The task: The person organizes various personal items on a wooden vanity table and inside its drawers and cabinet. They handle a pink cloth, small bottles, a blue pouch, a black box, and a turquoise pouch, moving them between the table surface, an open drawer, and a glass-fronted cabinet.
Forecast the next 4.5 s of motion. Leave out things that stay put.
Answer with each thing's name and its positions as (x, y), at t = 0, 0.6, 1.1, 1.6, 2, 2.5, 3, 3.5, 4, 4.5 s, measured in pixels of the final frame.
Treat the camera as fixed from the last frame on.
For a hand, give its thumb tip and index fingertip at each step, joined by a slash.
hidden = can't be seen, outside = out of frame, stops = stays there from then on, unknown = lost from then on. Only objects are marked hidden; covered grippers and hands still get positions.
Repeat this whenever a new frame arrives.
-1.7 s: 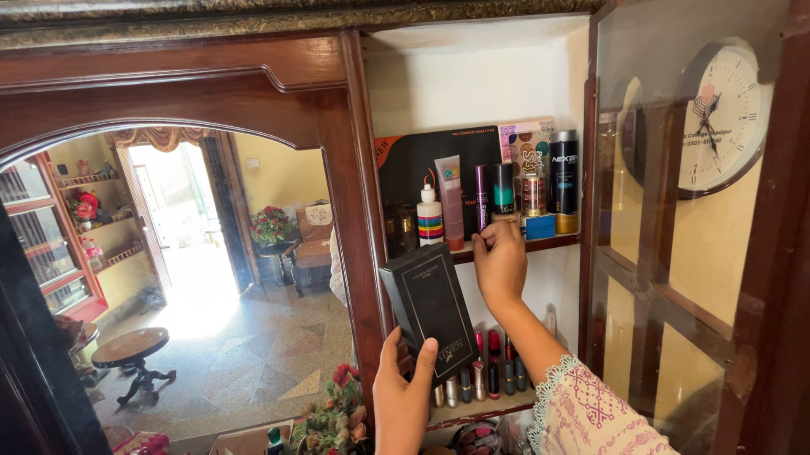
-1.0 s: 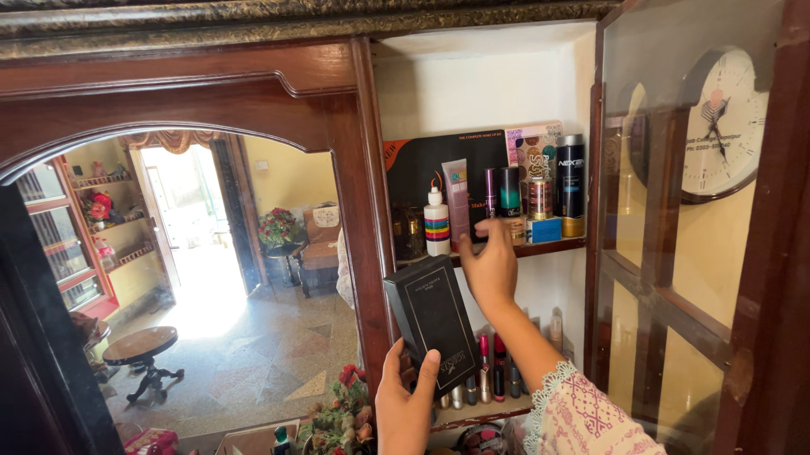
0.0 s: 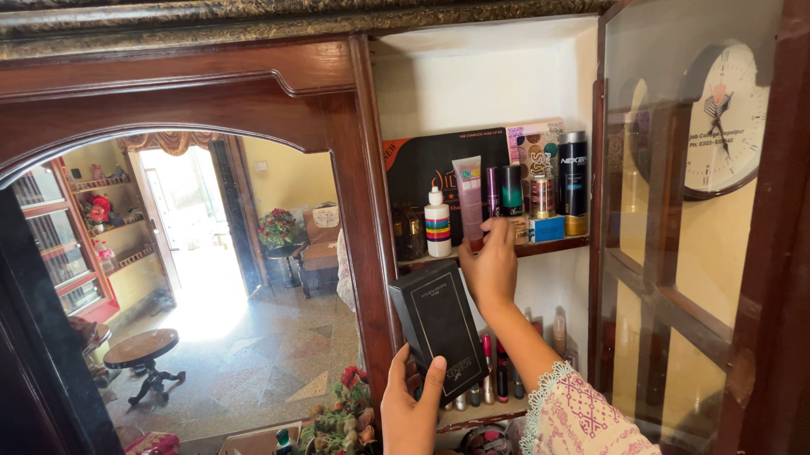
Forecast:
black rectangular box: (438, 329) (430, 330) (422, 329) (417, 330) (402, 330) (393, 292) (419, 202) (415, 212) (408, 210) (405, 199)
white bottle with rainbow stripes: (437, 225) (437, 225) (443, 226) (454, 221) stops
amber glass perfume bottle: (410, 236) (410, 236) (410, 236) (410, 236) (410, 236) (438, 226) (472, 295) (456, 294) (451, 293) (447, 292)
left hand: (440, 360)/(407, 347) (436, 358)/(400, 347) (424, 361)/(397, 348) (421, 362)/(393, 351) (401, 363)/(376, 349) (394, 328)/(356, 317) (432, 234)/(391, 220) (425, 243)/(385, 215) (401, 240)/(394, 178) (406, 237)/(403, 198)
right hand: (466, 243)/(486, 229) (439, 247)/(462, 235) (432, 247)/(460, 237) (447, 244)/(469, 234) (413, 236)/(417, 196) (458, 213)/(463, 204) (457, 243)/(458, 242) (436, 249)/(450, 247) (434, 253)/(450, 253) (428, 252)/(445, 251)

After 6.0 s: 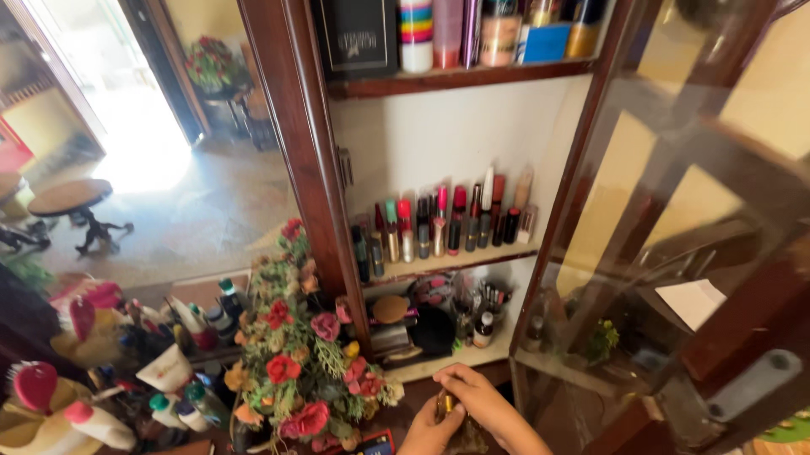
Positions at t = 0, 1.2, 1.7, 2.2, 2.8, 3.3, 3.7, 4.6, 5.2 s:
amber glass perfume bottle: (443, 406) (462, 351) (457, 344) (463, 343) (456, 379) (442, 430) (426, 423) outside outside
brown bottle with white cap: (483, 330) (483, 330) (501, 341) (511, 336) (506, 342) (491, 335) stops
left hand: (459, 403)/(456, 395) (462, 353)/(460, 347) (454, 343)/(453, 336) (461, 338)/(459, 334) (453, 380)/(455, 370) (436, 440)/(444, 427) (419, 423)/(425, 406) outside outside
right hand: (447, 381)/(438, 384) (484, 367)/(483, 351) (476, 370)/(481, 343) (484, 362)/(499, 335) (481, 358)/(491, 330) (474, 353)/(474, 334) (475, 367)/(474, 363) outside outside

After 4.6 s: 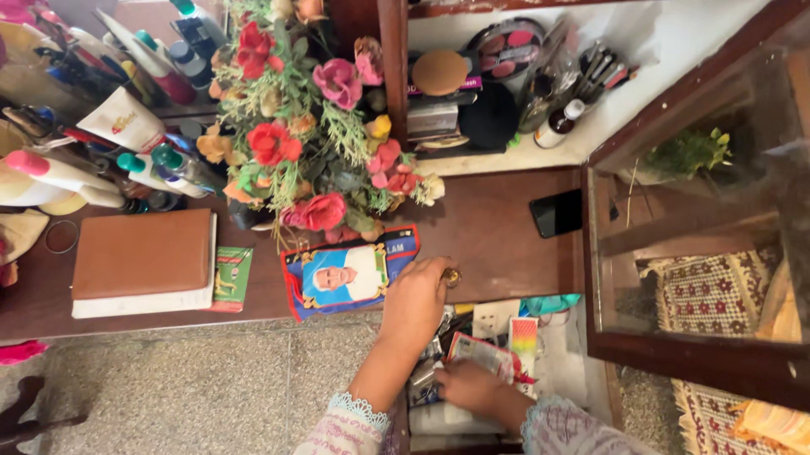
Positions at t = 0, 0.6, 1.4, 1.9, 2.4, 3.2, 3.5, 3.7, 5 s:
amber glass perfume bottle: (449, 277) (446, 281) (432, 293) (465, 247) (541, 140) (545, 110) (532, 120) stops
tiny dark cosmetic vial: hidden hidden hidden (474, 285) (544, 239) (548, 147) (552, 142) (561, 139) (578, 126)
left hand: (443, 279)/(451, 266) (438, 284)/(446, 269) (421, 293)/(429, 279) (457, 248)/(465, 230) (541, 137)/(545, 132) (537, 113)/(551, 88) (528, 148)/(519, 129) (523, 158)/(520, 147) (517, 170)/(519, 162)
right hand: (451, 396)/(453, 393) (456, 383)/(457, 375) (458, 387)/(458, 381) (476, 296)/(482, 288) (533, 254)/(543, 251) (536, 160)/(539, 157) (539, 153)/(543, 151) (547, 151)/(556, 148) (550, 155)/(575, 147)

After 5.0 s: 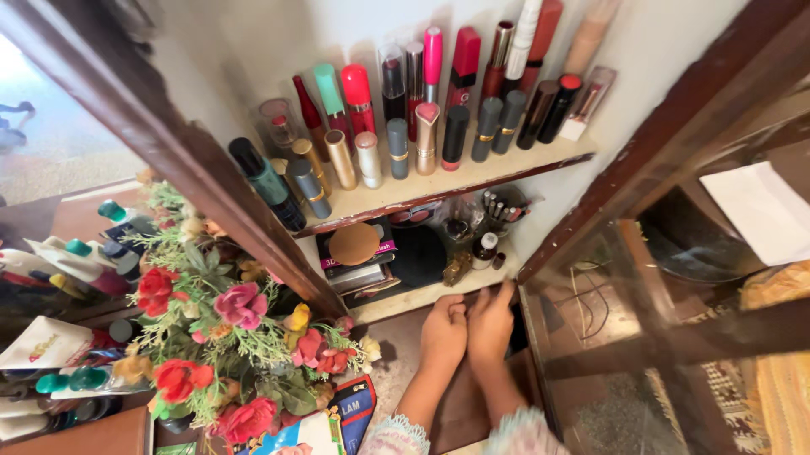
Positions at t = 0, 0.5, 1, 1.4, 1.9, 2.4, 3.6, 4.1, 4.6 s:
glass-paned wooden cabinet door: (696, 234) (782, 230) outside (612, 36) outside outside (476, 192) stops
left hand: (458, 310)/(459, 299) (400, 333)/(356, 297) (391, 321)/(343, 289) (374, 332)/(344, 294) (361, 341)/(337, 307) (386, 348)/(379, 315) outside outside outside
right hand: (484, 290)/(506, 276) outside outside outside/(485, 433) (354, 355)/(345, 304) (343, 341)/(333, 278) outside outside (540, 451)/(536, 434)

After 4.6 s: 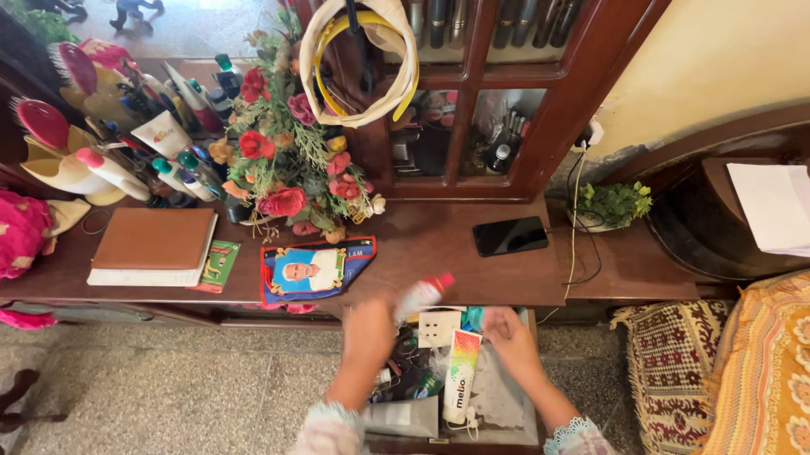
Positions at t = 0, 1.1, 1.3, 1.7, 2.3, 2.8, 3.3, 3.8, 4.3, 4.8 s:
red and white spouted sachet: (420, 296) (358, 241) stops
white Mebo tube with rainbow end: (461, 375) (476, 349) (456, 291) (411, 232) (403, 237) stops
turquoise plastic pouch: (475, 318) (475, 318) (475, 318) (483, 318) (482, 351) (469, 314) (473, 322) (480, 335) (489, 334) (480, 348)
left hand: (386, 314)/(391, 309) (483, 396)/(466, 355) (459, 330)/(433, 302) (414, 270)/(391, 233) (460, 354)/(451, 339) (457, 316)/(466, 322) (437, 310)/(449, 303) (467, 314)/(484, 307) (437, 317)/(442, 331) (461, 330)/(447, 341)
right hand: (483, 328)/(484, 317) (466, 366)/(473, 357) (481, 328)/(476, 326) (487, 335)/(481, 311) (500, 354)/(495, 362) (493, 333)/(485, 330) (516, 323)/(505, 314) (494, 329)/(497, 302) (540, 322)/(540, 314) (483, 356)/(488, 321)

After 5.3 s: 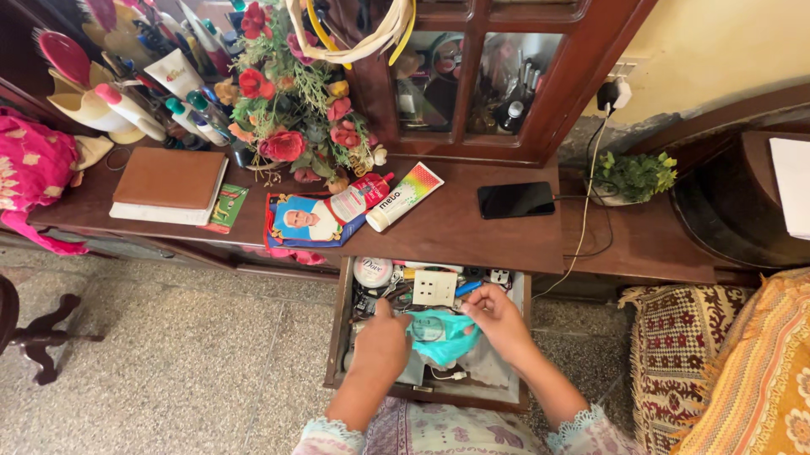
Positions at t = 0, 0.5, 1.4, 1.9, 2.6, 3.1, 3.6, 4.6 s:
turquoise plastic pouch: (442, 336) (427, 328) (397, 328) (405, 344) (450, 355) stops
small white packet: hidden hidden hidden (420, 322) (449, 315) (447, 308) (445, 306) (462, 305)
left hand: (402, 341)/(409, 323) (400, 359)/(410, 304) (379, 355)/(377, 324) (387, 345)/(391, 322) (432, 319)/(439, 319) (427, 313)/(428, 308) (428, 310)/(422, 306) (443, 320)/(439, 307)
right hand: (465, 309)/(472, 306) (453, 326)/(452, 317) (420, 351)/(412, 339) (438, 331)/(431, 324) (468, 319)/(470, 315) (478, 317)/(473, 306) (486, 298)/(483, 304) (475, 310)/(477, 302)

